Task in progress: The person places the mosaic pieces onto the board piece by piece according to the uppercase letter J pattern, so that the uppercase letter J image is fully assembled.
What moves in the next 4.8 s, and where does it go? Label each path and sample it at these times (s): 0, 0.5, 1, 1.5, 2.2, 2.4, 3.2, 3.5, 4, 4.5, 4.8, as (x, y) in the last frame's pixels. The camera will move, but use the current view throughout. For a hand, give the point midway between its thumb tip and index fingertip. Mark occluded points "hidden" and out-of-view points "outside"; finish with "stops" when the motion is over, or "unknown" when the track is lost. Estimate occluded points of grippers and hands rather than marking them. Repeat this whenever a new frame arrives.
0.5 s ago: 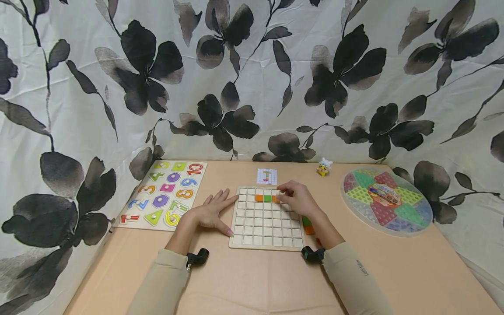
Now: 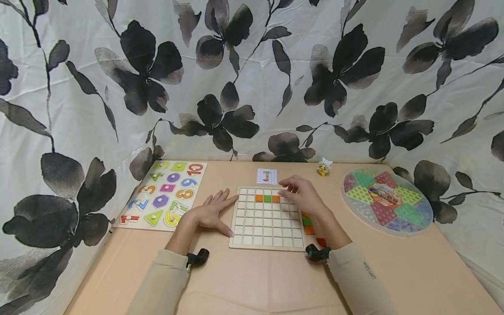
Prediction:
right hand: (278, 189) (287, 186) (295, 190) (299, 195) (302, 208) (303, 211) (303, 212) (303, 211) (304, 211) (304, 208) (304, 205)

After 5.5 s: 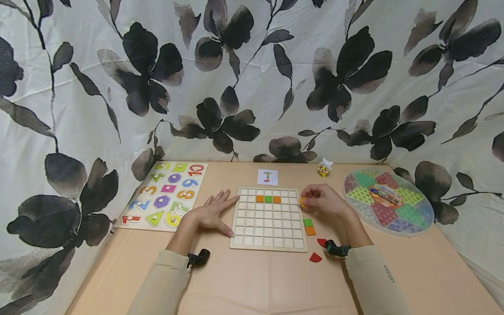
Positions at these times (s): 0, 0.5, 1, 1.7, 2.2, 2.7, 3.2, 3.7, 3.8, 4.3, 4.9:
orange square tile: (302, 203) (295, 200) (287, 198) (278, 198) (274, 200) (272, 201) (270, 204) stops
right hand: (301, 201) (295, 200) (287, 199) (277, 199) (272, 201) (270, 203) (268, 206) stops

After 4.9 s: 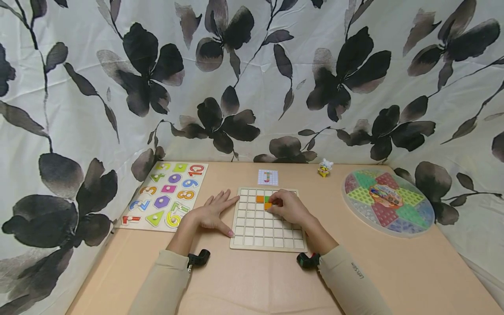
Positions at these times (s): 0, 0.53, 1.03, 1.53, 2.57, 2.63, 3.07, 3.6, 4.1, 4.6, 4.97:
right hand: (267, 208) (267, 208) (267, 208) (267, 209) (275, 197) (276, 197) (283, 198) (291, 204) (299, 212) (305, 218) (306, 222)

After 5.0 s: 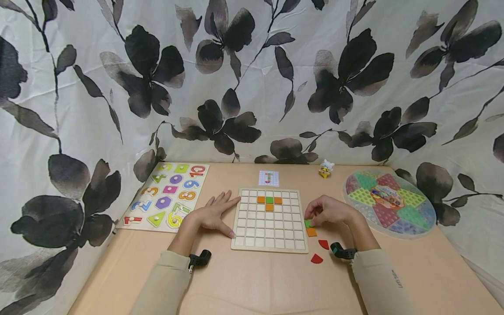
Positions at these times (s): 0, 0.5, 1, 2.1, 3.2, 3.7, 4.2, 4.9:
green square tile: (309, 223) (309, 224) (309, 224) (307, 221) (307, 221) (307, 220) (307, 218) (307, 206)
right hand: (307, 223) (308, 224) (308, 224) (306, 222) (305, 222) (306, 222) (305, 220) (305, 206)

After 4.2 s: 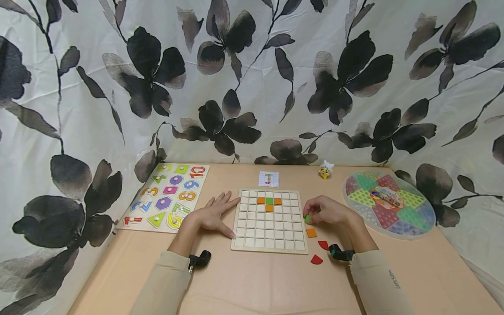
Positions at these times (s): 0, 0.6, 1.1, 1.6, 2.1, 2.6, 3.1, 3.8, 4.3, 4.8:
green square tile: (307, 219) (307, 207) (300, 205) (293, 202) (284, 200) (277, 200) (274, 204) (270, 212) stops
right hand: (305, 220) (305, 206) (300, 205) (294, 202) (284, 202) (277, 202) (273, 208) (269, 216) stops

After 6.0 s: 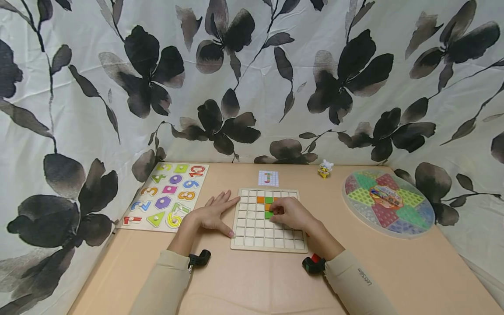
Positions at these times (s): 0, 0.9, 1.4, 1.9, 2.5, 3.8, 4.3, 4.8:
right hand: (268, 217) (272, 209) (285, 205) (294, 207) (301, 215) (308, 232) stops

